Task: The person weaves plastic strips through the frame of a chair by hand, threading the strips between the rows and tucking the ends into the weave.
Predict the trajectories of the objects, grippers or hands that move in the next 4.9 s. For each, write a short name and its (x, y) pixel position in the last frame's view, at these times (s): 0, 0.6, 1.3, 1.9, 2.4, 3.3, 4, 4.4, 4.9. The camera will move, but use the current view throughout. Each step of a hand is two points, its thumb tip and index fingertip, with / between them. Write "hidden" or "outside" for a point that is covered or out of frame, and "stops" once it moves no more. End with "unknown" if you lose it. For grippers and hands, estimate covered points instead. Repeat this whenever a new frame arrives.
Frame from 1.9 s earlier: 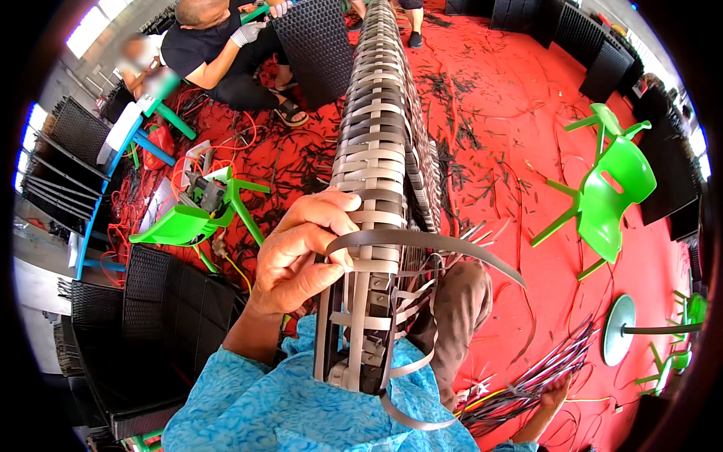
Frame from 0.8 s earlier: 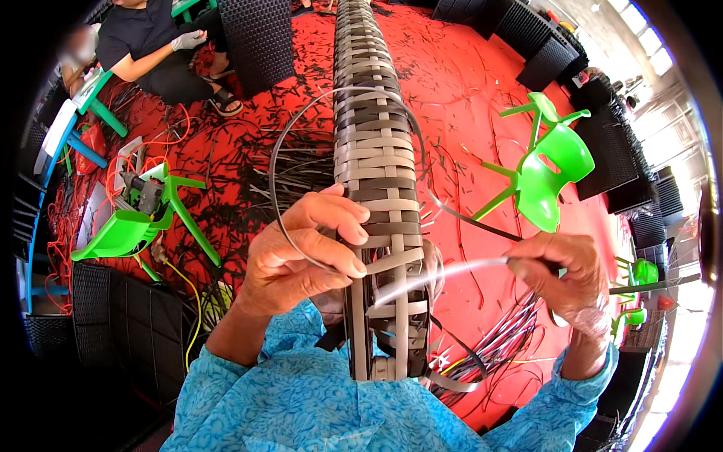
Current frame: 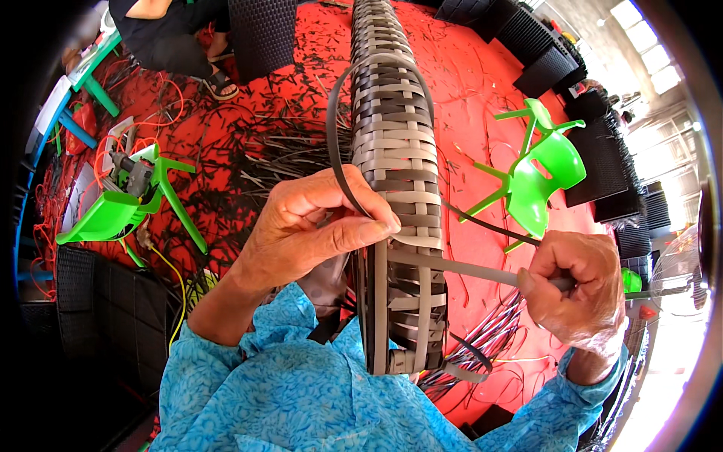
woven wicker chair frame: (395, 175) (405, 178) (395, 178) (395, 178) (390, 177) (362, 176) (413, 184) (450, 180) (452, 174)
long gray plastic strip: (407, 66) (427, 253) (501, 252) (415, 257) (393, 255) (375, 256) (422, 254) (489, 247) (427, 229)
left hand: (381, 234)/(389, 224) (274, 180)/(272, 197) (321, 283)/(331, 228) (303, 272)/(302, 198) (319, 239)/(314, 207) (333, 253)/(334, 235) (379, 255)/(383, 246) (438, 249)/(453, 236) (398, 222)/(406, 213)
right hand: (528, 273)/(547, 286) (467, 268)/(473, 256) (562, 200)/(566, 197) (466, 264)/(465, 223) (454, 254)/(438, 224) (433, 241)/(403, 257) (484, 240)/(443, 244) (525, 255)/(530, 225) (473, 258)/(467, 218)

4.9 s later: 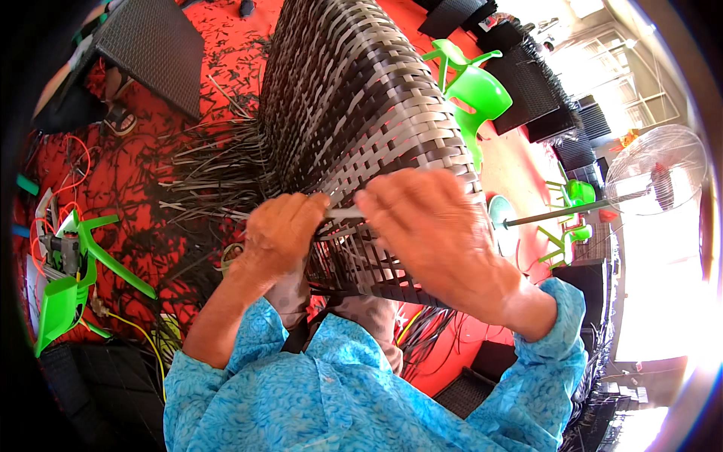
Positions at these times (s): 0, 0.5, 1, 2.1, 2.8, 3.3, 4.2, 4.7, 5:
woven wicker chair frame: (356, 141) (367, 140) (366, 142) (366, 142) (358, 145) (351, 140) (342, 154) (345, 152) (338, 154)
long gray plastic strip: (342, 212) (291, 237) (330, 231) (433, 318) (431, 293) (436, 291) (406, 296) (422, 279) (407, 284)
left hand: (312, 212)/(317, 200) (147, 266)/(149, 261) (228, 255)/(232, 235) (324, 341)/(351, 346) (418, 228)/(428, 220) (431, 234)/(436, 212) (389, 239)/(405, 238) (412, 236)/(424, 224) (393, 246)/(395, 252)
right hand: (402, 231)/(381, 190) (410, 230)/(394, 196) (330, 301)/(323, 262) (617, 183)/(588, 186) (485, 214)/(498, 217) (456, 211)/(475, 209) (423, 242)/(427, 229) (432, 226)/(430, 218) (414, 232)/(408, 216)

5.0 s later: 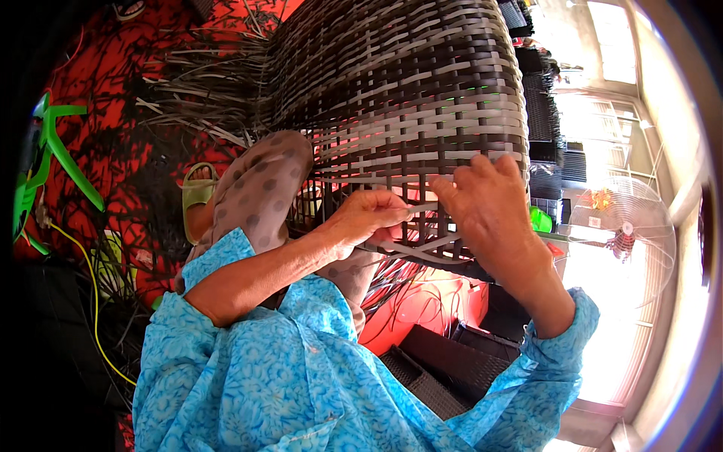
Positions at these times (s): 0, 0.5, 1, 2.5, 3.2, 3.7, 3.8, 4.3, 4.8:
woven wicker chair frame: (401, 102) (391, 103) (393, 104) (381, 122) (381, 122) (383, 121) (388, 122) stops
long gray plastic strip: (420, 251) (402, 248) (406, 245) (413, 224) (410, 220) (465, 236) (471, 239) (472, 234) (474, 234)
left hand: (410, 210)/(408, 216) (394, 195)/(404, 192) (401, 200)/(409, 191) (370, 202)/(365, 209) (351, 191)/(349, 201) (357, 205)/(363, 210) (356, 188)/(368, 196) (374, 198)/(381, 201) (376, 193)/(383, 189)
right hand: (450, 203)/(450, 187) (421, 206)/(434, 208) (427, 198)/(434, 203) (492, 349)/(497, 341) (444, 256)/(437, 237) (374, 217)/(373, 208) (384, 209)/(386, 199) (386, 200)/(386, 177) (395, 198)/(397, 192)

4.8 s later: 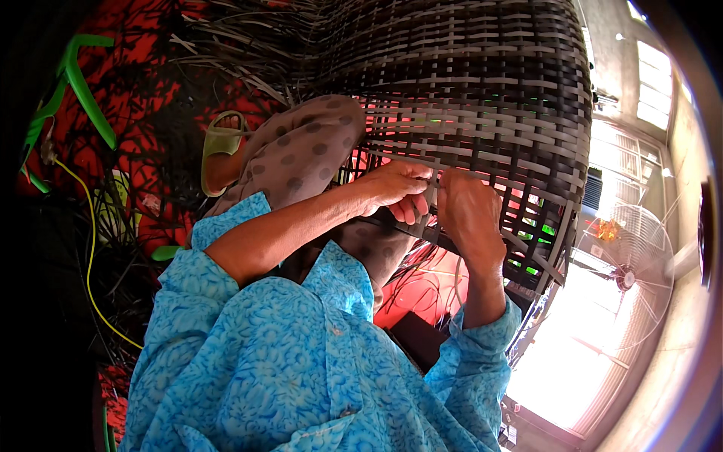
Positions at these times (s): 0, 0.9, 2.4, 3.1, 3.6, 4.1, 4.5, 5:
woven wicker chair frame: (463, 111) (463, 118) (480, 131) (487, 142) (511, 163) (518, 162) (515, 143) (570, 157)
long gray plastic strip: (514, 241) (414, 185) (418, 187) (483, 215) (463, 203) (531, 214) (562, 210) (561, 222)
left hand: (427, 179)/(430, 175) (382, 166)/(380, 173) (336, 136)/(339, 132) (377, 170)/(381, 154) (307, 154)/(308, 150) (375, 185)/(370, 173) (332, 131)/(344, 123) (532, 216)/(557, 194)
right hand: (448, 188)/(450, 182) (450, 168)/(450, 149) (451, 243)/(455, 236) (447, 282)/(456, 271) (456, 279)/(462, 267) (506, 333)/(519, 320) (542, 274)/(556, 265) (561, 217)/(560, 192)

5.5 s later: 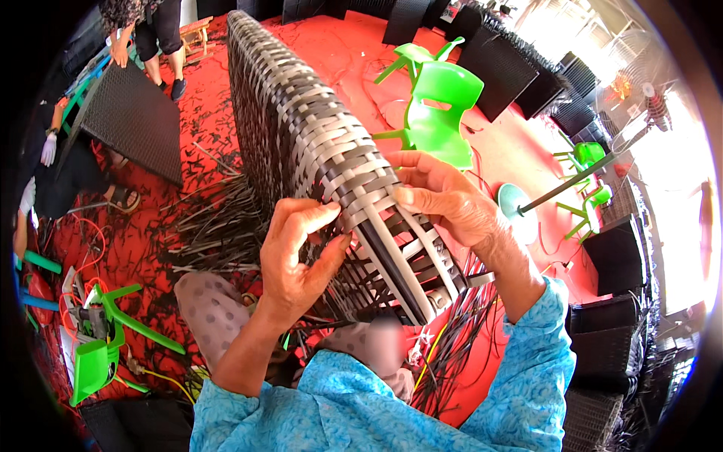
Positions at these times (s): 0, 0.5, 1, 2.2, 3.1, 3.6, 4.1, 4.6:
woven wicker chair frame: (322, 164) (322, 193) (325, 198) (338, 201) (324, 187) (321, 175) (285, 173) (263, 200)
long gray plastic strip: (364, 214) (323, 228) (309, 248) (330, 252) (349, 237) (349, 237) (301, 247) (256, 270)
left hand: (341, 236)/(334, 206) (345, 262)/(330, 232) (332, 273)/(317, 249) (321, 277)/(316, 268) (292, 273)/(293, 267) (293, 267)/(297, 259) (229, 253)/(230, 236) (216, 291)/(241, 217)
right hand: (402, 186)/(386, 156) (383, 218)/(389, 135) (388, 212)/(394, 130) (379, 215)/(400, 132) (397, 174)/(375, 157) (392, 171)/(350, 187) (321, 197)/(291, 209) (355, 221)/(333, 206)

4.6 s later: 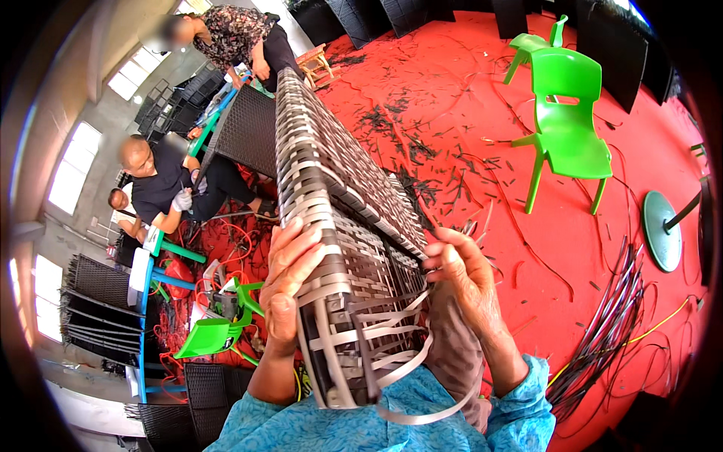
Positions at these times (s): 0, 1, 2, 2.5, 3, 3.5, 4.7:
woven wicker chair frame: (345, 232) (343, 240) (345, 226) (348, 223) (345, 222) (347, 223) (321, 256)
left hand: (278, 299)/(323, 245) (243, 251)/(260, 229) (263, 217)/(273, 192) (262, 216)/(270, 191) (256, 217)/(265, 192) (263, 215)/(270, 190) (277, 210)/(278, 190)
right hand: (446, 251)/(432, 233) (403, 299)/(404, 285) (407, 300)/(407, 290) (417, 298)/(414, 284) (417, 298)/(415, 285) (419, 298)/(417, 286) (345, 300)/(336, 295)

